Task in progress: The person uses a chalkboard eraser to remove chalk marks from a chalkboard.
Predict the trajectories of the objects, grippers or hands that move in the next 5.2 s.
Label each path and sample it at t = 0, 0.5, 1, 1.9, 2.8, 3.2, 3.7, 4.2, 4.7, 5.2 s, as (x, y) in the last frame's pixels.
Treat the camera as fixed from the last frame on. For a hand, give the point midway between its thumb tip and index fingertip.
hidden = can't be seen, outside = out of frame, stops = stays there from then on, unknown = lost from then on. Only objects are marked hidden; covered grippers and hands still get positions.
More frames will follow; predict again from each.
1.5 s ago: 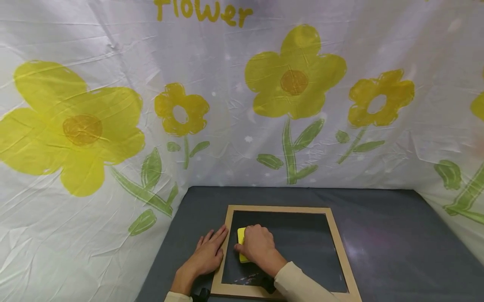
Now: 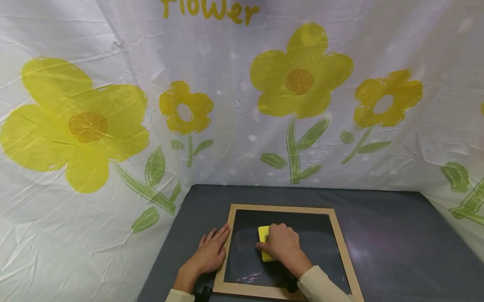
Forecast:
yellow chalkboard eraser: (267, 243) (278, 244) (287, 244) (307, 244) (326, 245) (331, 245) (330, 245) (329, 246) (323, 245) (316, 245)
right hand: (260, 241) (271, 241) (281, 242) (301, 241) (320, 242) (325, 243) (324, 243) (322, 244) (316, 243) (308, 241)

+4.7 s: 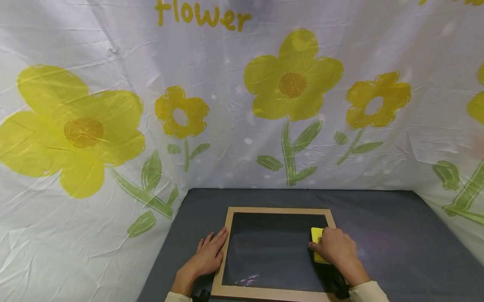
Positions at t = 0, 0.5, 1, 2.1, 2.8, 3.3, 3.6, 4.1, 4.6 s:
yellow chalkboard eraser: (320, 245) (312, 245) (303, 245) (285, 245) (274, 245) (266, 245) (262, 245) (257, 244) (252, 245)
right hand: (312, 244) (305, 242) (294, 243) (277, 243) (267, 243) (258, 242) (254, 243) (249, 242) (245, 242)

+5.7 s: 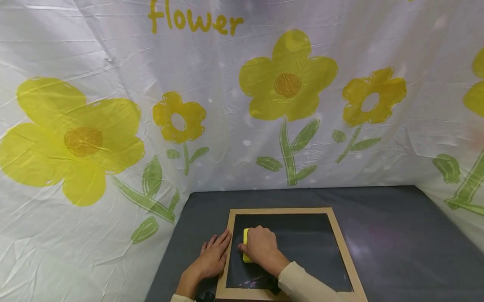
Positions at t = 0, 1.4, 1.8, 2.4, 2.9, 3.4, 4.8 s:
yellow chalkboard eraser: (250, 245) (253, 246) (258, 245) (271, 245) (282, 245) (292, 244) (332, 243)
right hand: (241, 243) (245, 244) (251, 244) (264, 243) (276, 242) (286, 243) (325, 242)

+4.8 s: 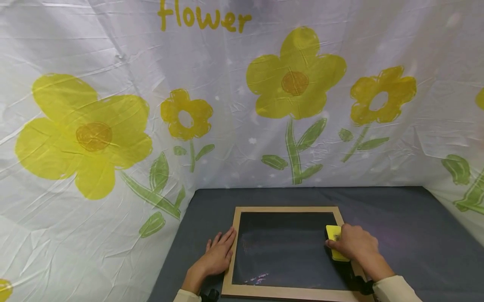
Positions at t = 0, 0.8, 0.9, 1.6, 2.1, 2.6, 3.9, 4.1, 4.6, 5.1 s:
yellow chalkboard eraser: (337, 242) (335, 243) (332, 242) (324, 242) (314, 241) (303, 240) (281, 239) (278, 239) (268, 238) (257, 237)
right hand: (330, 241) (327, 242) (324, 242) (315, 240) (305, 240) (294, 239) (272, 238) (270, 238) (261, 238) (252, 239)

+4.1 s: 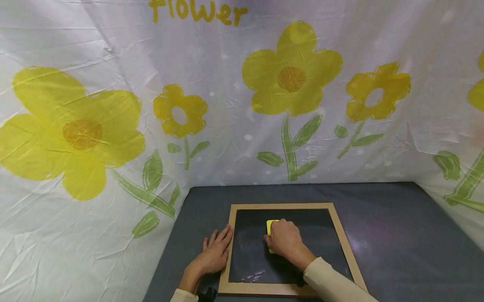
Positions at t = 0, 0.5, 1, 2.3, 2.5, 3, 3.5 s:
yellow chalkboard eraser: (275, 237) (265, 235) (254, 235) (255, 251) (258, 243) (288, 196) (340, 194)
right hand: (266, 235) (257, 236) (248, 237) (248, 251) (252, 244) (282, 197) (334, 189)

